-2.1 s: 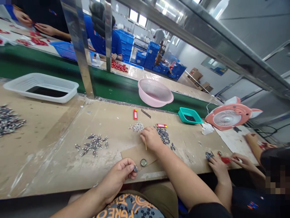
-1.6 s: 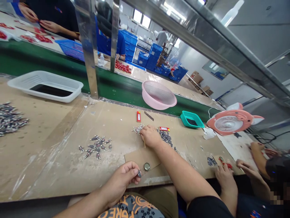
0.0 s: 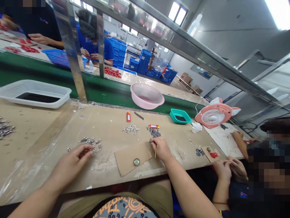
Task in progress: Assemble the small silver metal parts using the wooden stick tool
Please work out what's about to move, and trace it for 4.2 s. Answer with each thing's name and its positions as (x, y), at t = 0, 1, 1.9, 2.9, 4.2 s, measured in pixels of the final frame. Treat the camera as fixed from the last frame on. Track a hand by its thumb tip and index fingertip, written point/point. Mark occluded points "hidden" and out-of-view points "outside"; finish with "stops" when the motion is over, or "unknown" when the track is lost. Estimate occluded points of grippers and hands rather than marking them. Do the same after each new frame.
thin wooden stick: (155, 150) (154, 152) (152, 169) stops
small dark gray part: (151, 141) (149, 144) (130, 165) stops
left hand: (94, 152)/(94, 149) (135, 165)/(137, 161) (130, 163)/(129, 164) stops
right hand: (152, 144)/(151, 143) (152, 147)/(151, 146) (146, 167)/(141, 167) (143, 166)/(137, 169) (143, 168)/(138, 169)

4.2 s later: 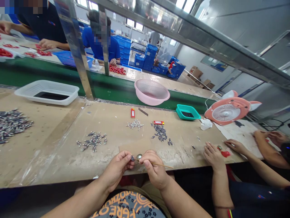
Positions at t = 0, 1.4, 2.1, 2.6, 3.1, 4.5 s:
thin wooden stick: (155, 164) (154, 162) (151, 160) (155, 165) (155, 164) (145, 171)
right hand: (146, 162)/(140, 163) (144, 161)/(139, 164) (146, 159)/(144, 162) (146, 163)/(141, 166) (146, 161)/(141, 163) (136, 167)/(134, 168)

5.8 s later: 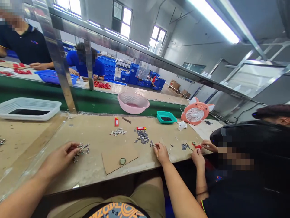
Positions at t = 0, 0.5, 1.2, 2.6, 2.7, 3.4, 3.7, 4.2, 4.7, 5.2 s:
thin wooden stick: (158, 152) (155, 147) (138, 185) (135, 164) (135, 164) (130, 164) (130, 165) (134, 166) (137, 164) (130, 164)
small dark gray part: hidden (152, 144) hidden (110, 165) (110, 166) (111, 166) stops
left hand: (81, 148)/(80, 147) (100, 162)/(104, 161) (125, 187)/(122, 185) (109, 163)/(111, 164) (110, 163)/(111, 164) (110, 164)/(111, 166) stops
right hand: (155, 147)/(154, 145) (154, 144)/(153, 146) (123, 180)/(126, 180) (129, 163)/(125, 163) (129, 163)/(125, 163) (122, 165)/(118, 167) (121, 167)/(116, 168) (126, 166)/(121, 166) (128, 164)/(124, 165) (122, 165)/(117, 167)

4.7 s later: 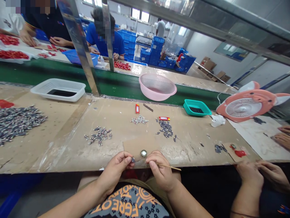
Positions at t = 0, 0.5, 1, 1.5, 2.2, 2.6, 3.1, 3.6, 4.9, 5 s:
thin wooden stick: (162, 165) (155, 165) (156, 167) (164, 161) (147, 128) (146, 161) (143, 178) (144, 181) (179, 149) (178, 147)
small dark gray part: (133, 160) (133, 161) (134, 162) (133, 163) (132, 162) (129, 159) (129, 164) (131, 166) hidden hidden
small silver metal part: hidden hidden hidden hidden hidden (134, 149) (131, 164) hidden hidden hidden
left hand: (132, 158)/(132, 159) (132, 158)/(133, 160) (132, 159)/(133, 161) (132, 159)/(133, 160) (130, 158)/(131, 161) (128, 155)/(129, 157) (129, 161)/(130, 164) (131, 166)/(132, 164) (100, 130)/(100, 130) (100, 127)/(100, 127)
right hand: (151, 162)/(147, 163) (145, 163)/(141, 165) (146, 164)/(141, 166) (151, 150)/(146, 149) (145, 123)/(146, 123) (136, 152)/(134, 151) (132, 171)/(130, 171) (133, 174)/(131, 175) (177, 142)/(176, 141) (177, 141)/(177, 141)

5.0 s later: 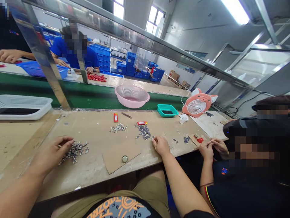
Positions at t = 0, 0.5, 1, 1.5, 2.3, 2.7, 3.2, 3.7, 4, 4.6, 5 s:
thin wooden stick: (156, 145) (153, 146) (137, 172) (138, 168) (134, 165) (134, 167) (133, 166) (140, 163) (140, 162) (133, 165) (134, 165)
small dark gray part: hidden hidden (121, 167) (113, 163) (114, 164) (114, 164) (113, 165) stops
left hand: (74, 141)/(73, 142) (108, 160)/(111, 157) (121, 168)/(122, 165) (112, 161)/(112, 162) (113, 161)/(114, 163) stops
right hand: (154, 140)/(154, 141) (151, 141)/(151, 143) (122, 168)/(123, 168) (130, 164)/(126, 163) (126, 163)/(120, 167) (124, 166)/(119, 169) (123, 166)/(118, 170) (128, 161)/(124, 167) (131, 160)/(127, 164) (123, 163)/(119, 170) (124, 165)/(120, 171)

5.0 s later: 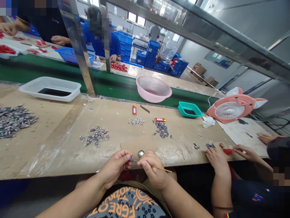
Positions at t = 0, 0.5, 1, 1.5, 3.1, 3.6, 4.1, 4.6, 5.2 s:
thin wooden stick: (154, 166) (155, 165) (141, 134) (136, 133) (158, 189) (160, 144) (157, 141) (153, 171) (155, 163)
small dark gray part: (131, 160) (132, 160) (131, 159) (130, 158) (133, 177) hidden hidden hidden hidden
left hand: (132, 155)/(132, 158) (132, 155)/(132, 158) (131, 155)/(131, 158) (130, 154)/(130, 157) (133, 176)/(133, 165) (98, 139)/(98, 135) (107, 142)/(109, 138) (136, 167)/(136, 165) (132, 161)/(132, 163)
right hand: (144, 163)/(138, 168) (144, 161)/(139, 164) (137, 127)/(136, 127) (133, 126)/(133, 127) (146, 184)/(146, 177) (158, 139)/(156, 137) (153, 136)/(151, 135) (138, 164)/(138, 165) (149, 160)/(146, 161)

